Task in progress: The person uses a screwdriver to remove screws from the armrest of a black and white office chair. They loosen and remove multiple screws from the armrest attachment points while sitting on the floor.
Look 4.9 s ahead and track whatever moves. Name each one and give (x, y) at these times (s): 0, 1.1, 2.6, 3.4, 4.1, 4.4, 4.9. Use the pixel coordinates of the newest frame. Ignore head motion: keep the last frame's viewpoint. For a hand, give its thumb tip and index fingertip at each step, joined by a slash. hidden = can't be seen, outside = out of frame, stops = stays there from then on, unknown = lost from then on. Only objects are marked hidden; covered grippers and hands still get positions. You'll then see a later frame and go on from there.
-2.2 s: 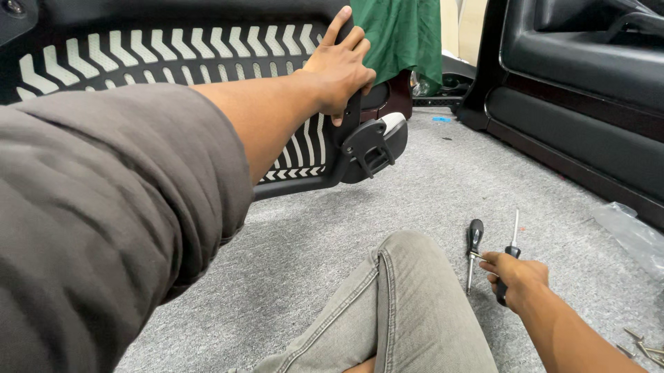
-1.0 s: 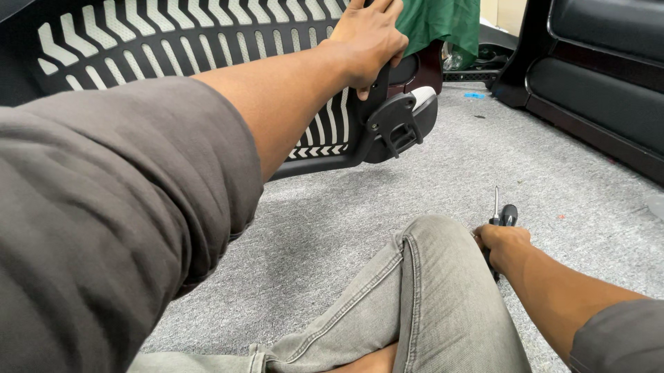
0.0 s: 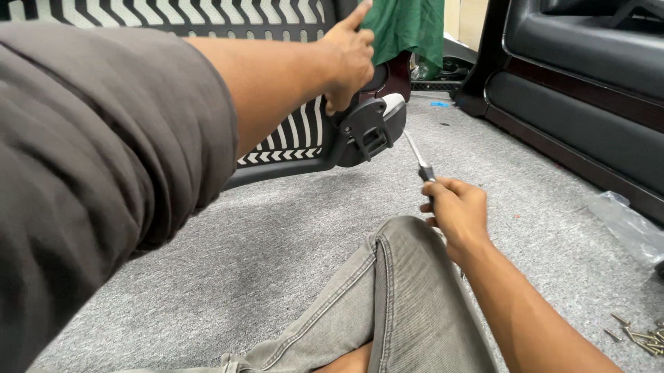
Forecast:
black-handled screwdriver: (426, 174) (401, 172) (386, 175) (381, 173) (386, 174) stops
black and white office chair: (192, 29) (192, 88) (202, 90) (201, 87) (201, 91) stops
left hand: (324, 106)/(335, 81) (359, 130)/(319, 125) (330, 117)/(311, 134) (341, 127)/(291, 147) (342, 121)/(291, 110) (351, 111)/(298, 98) (350, 111)/(302, 106)
right hand: (427, 188)/(422, 186) (405, 192)/(402, 180) (393, 192)/(387, 182) (389, 189)/(382, 180) (391, 187)/(388, 179) stops

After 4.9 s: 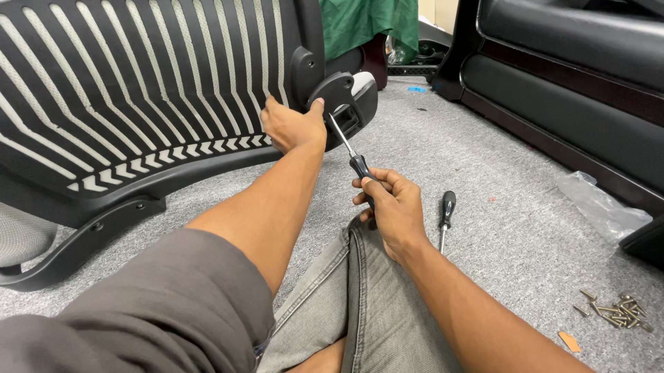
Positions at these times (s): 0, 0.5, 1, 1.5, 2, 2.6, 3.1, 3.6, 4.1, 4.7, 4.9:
black-handled screwdriver: (359, 166) (355, 161) (351, 159) (349, 158) (345, 160) (349, 157) (346, 164) (347, 171) stops
black and white office chair: (154, 81) (156, 82) (144, 79) (143, 77) (151, 20) (151, 12) (127, 27) (111, 22) (111, 17) stops
left hand: (319, 102)/(268, 98) (319, 109)/(266, 94) (297, 108)/(272, 112) (313, 107)/(304, 90) (325, 98)/(306, 59) (309, 112)/(304, 69) (312, 115)/(305, 71) (300, 114)/(313, 75) (300, 128)/(308, 78) (299, 129)/(308, 81) (301, 133)/(308, 79)
right hand: (365, 180)/(361, 173) (361, 176)/(357, 165) (361, 170)/(354, 163) (356, 169)/(351, 163) (353, 174)/(341, 176) (359, 160)/(344, 171) (358, 171)/(343, 179) (362, 185)/(346, 188) (358, 183)/(343, 184) (341, 185)/(339, 201) (348, 180)/(343, 193)

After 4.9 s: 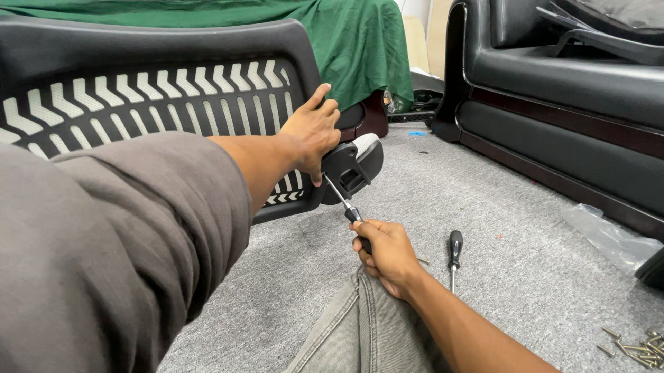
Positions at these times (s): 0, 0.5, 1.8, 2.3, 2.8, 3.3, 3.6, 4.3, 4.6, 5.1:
left hand: (314, 186)/(317, 141) (317, 188)/(318, 142) (316, 186)/(317, 143) (310, 181)/(318, 144) (312, 183)/(318, 146) (316, 185)/(365, 139) (316, 184)/(349, 146) (315, 187)/(328, 149) stops
right hand: (356, 224)/(352, 236) (363, 224)/(352, 232) (362, 225)/(350, 233) (350, 228)/(351, 244) (361, 230)/(355, 218) (366, 212)/(351, 224) (364, 226)/(372, 233) (374, 220)/(368, 224) stops

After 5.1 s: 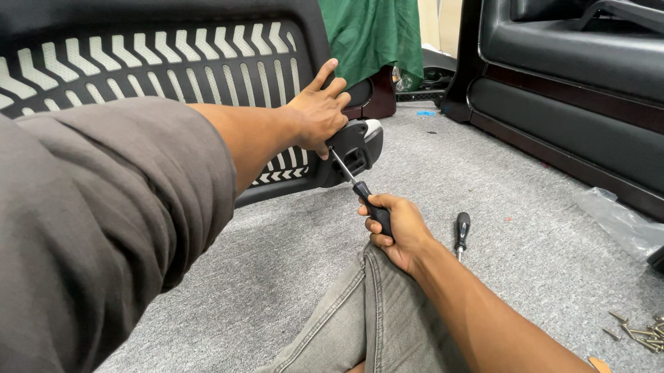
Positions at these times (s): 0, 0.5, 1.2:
right hand: (374, 198)/(368, 202) (358, 203)/(365, 197) (372, 197)/(361, 206)

